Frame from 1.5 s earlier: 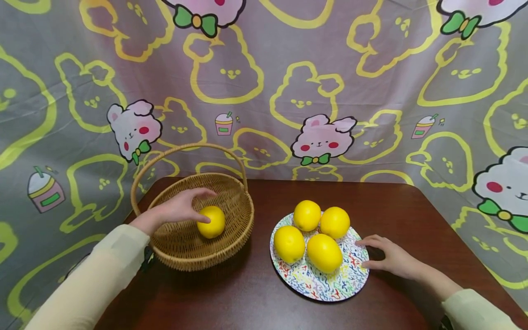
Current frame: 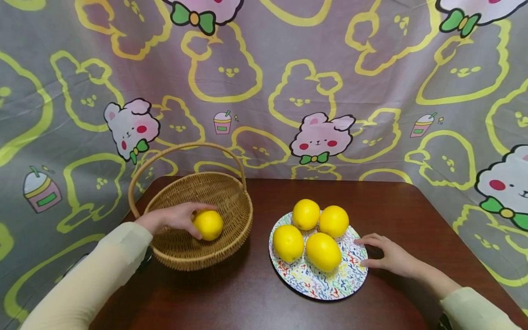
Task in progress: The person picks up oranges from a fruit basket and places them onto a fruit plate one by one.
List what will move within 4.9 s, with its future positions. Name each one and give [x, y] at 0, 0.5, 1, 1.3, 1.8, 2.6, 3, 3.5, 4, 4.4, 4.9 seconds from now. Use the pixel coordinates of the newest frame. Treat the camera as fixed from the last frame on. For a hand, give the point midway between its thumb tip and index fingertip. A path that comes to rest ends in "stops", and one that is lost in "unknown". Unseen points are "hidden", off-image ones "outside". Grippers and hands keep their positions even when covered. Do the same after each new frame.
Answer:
yellow orange: [208, 225] [208, 226] [207, 227] [206, 228] [207, 222] [208, 215] [210, 213] [207, 207] [215, 207] [221, 206] [236, 212]
left hand: [209, 223] [209, 225] [207, 228] [207, 229] [209, 224] [211, 216] [211, 213] [210, 208] [217, 208] [224, 207] [239, 212]

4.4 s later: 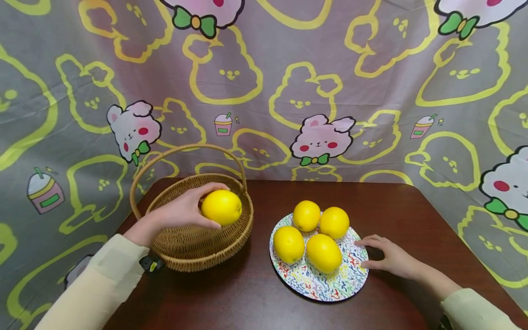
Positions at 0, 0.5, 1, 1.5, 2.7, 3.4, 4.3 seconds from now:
yellow orange: [222, 207] [237, 213] [249, 220] [262, 237] [285, 266] [296, 271] [305, 275]
left hand: [224, 208] [239, 213] [252, 223] [266, 240] [288, 269] [298, 273] [308, 277]

